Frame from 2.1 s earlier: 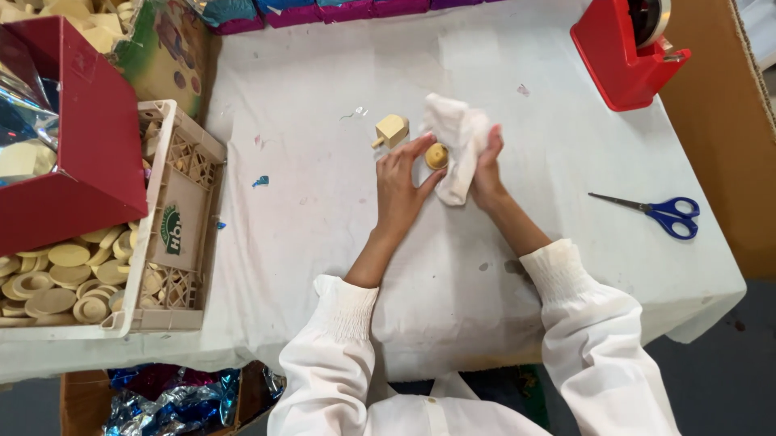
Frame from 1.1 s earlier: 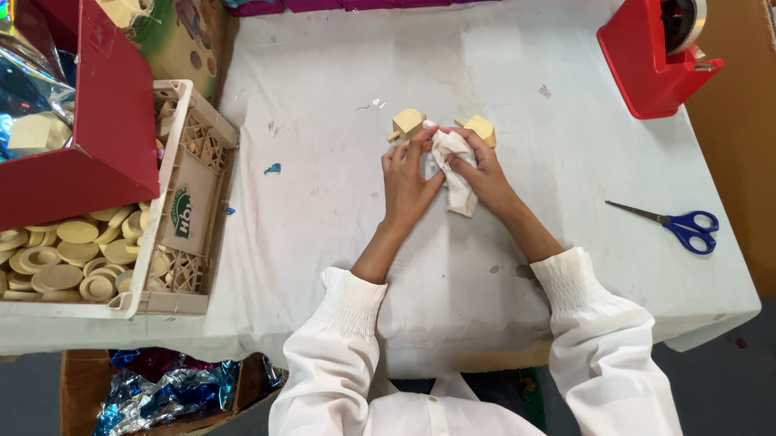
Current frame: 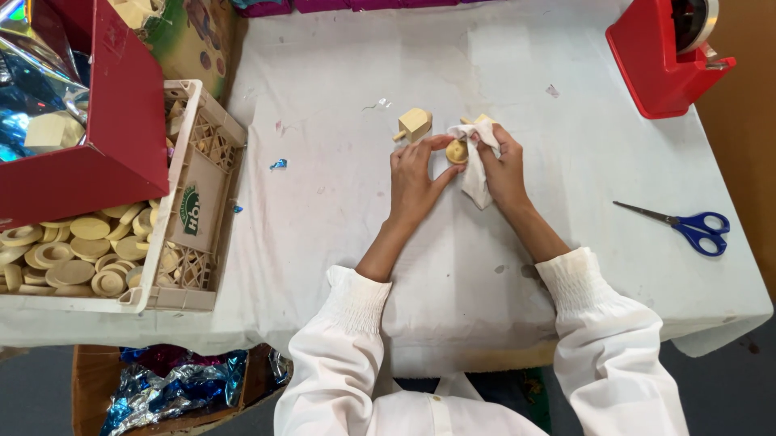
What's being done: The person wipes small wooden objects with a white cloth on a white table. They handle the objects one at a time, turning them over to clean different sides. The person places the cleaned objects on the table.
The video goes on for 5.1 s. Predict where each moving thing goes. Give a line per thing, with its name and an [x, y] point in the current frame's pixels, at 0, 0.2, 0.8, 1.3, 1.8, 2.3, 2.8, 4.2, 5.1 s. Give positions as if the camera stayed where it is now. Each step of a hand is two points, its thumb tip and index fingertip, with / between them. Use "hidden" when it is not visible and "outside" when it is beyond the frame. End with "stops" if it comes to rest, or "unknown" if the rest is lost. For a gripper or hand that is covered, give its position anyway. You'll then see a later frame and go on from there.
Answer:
small round wooden dish: [457, 151] [443, 143] [451, 152] [450, 155] [450, 152] [451, 149] [456, 154] [456, 152] [447, 152]
left hand: [459, 168]/[445, 138] [448, 160]/[430, 129] [455, 169]/[442, 141] [454, 172]/[443, 137] [452, 169]/[446, 136] [454, 167]/[442, 133] [459, 171]/[447, 142] [462, 168]/[447, 132] [459, 164]/[426, 121]
right hand: [476, 137]/[471, 133] [466, 139]/[468, 122] [471, 139]/[466, 133] [459, 144]/[454, 136] [451, 151]/[455, 133] [467, 137]/[472, 121] [470, 137]/[462, 125] [467, 140]/[460, 139] [473, 135]/[463, 135]

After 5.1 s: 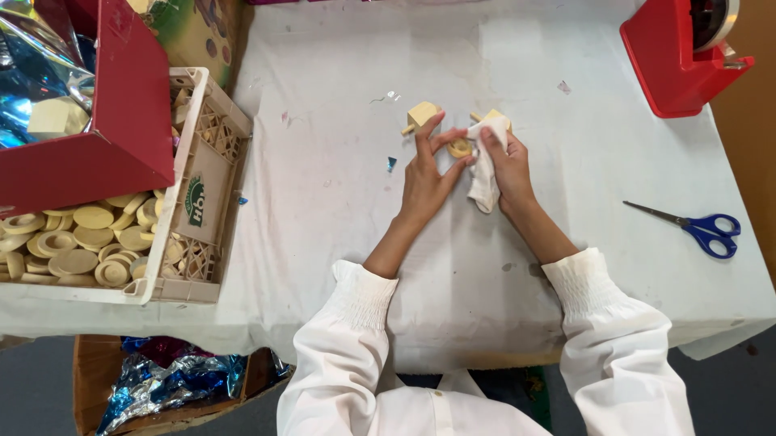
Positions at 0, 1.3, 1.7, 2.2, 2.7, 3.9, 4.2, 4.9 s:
white cloth: [486, 161] [507, 131] [503, 131] [473, 168] [480, 154] [475, 166] stops
small round wooden dish: [461, 147] hidden hidden [495, 124] stops
small round wooden dish: hidden [434, 189] [433, 179] [443, 163] [454, 143] [464, 150] [466, 152] hidden
left hand: [472, 160]/[440, 114] [457, 173]/[449, 142] [436, 197]/[440, 162] [460, 173]/[460, 123] [461, 159]/[446, 119] [464, 173]/[463, 134] [466, 171]/[451, 126] [462, 175]/[458, 136]
right hand: [487, 130]/[476, 130] [495, 130]/[508, 115] [497, 132]/[500, 114] [463, 149]/[462, 134] [492, 130]/[477, 119] [472, 144]/[468, 138] [485, 133]/[470, 119] [473, 139]/[464, 139]

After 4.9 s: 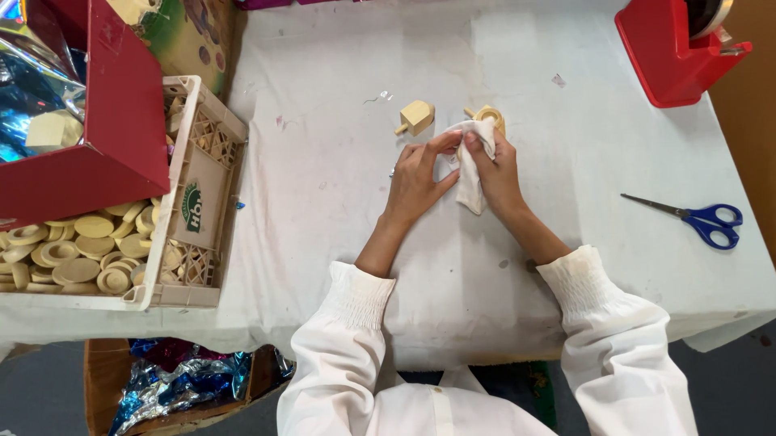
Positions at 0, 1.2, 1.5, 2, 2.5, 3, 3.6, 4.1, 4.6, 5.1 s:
white cloth: [472, 161] [470, 165] [464, 162] [513, 114] [480, 152] [486, 163] [468, 168] [482, 157] [479, 158] [500, 127]
small round wooden dish: [489, 119] [489, 119] [489, 119] [489, 119] [463, 132] [471, 151] [450, 146] [461, 155] [453, 152] [439, 142]
small round wooden dish: hidden [459, 152] [450, 142] [444, 135] [443, 156] stops
left hand: [460, 171]/[454, 132] [459, 171]/[448, 136] [452, 159]/[437, 128] [446, 153]/[429, 124] [461, 162]/[453, 117] [467, 167]/[461, 134] [450, 155]/[449, 129] [464, 168]/[459, 139] [461, 166]/[458, 129] [443, 156]/[436, 125]
right hand: [470, 134]/[460, 135] [472, 135]/[460, 131] [458, 151]/[455, 122] [505, 112]/[516, 89] [469, 141]/[465, 138] [481, 130]/[468, 146] [464, 144]/[451, 150] [469, 136]/[469, 126] [462, 142]/[464, 136] [485, 128]/[503, 102]

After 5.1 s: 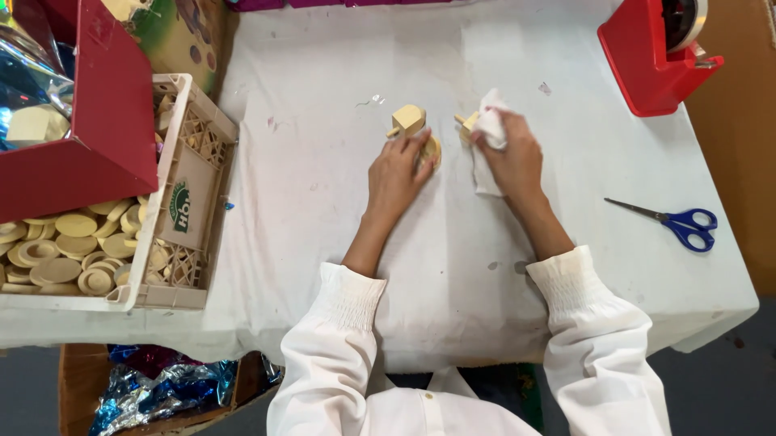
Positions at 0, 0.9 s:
white cloth: [489, 133] [473, 147]
small round wooden dish: [429, 147] [440, 161]
left hand: [433, 160]/[426, 131] [445, 177]/[437, 148]
right hand: [474, 134]/[491, 109] [458, 150]/[467, 121]

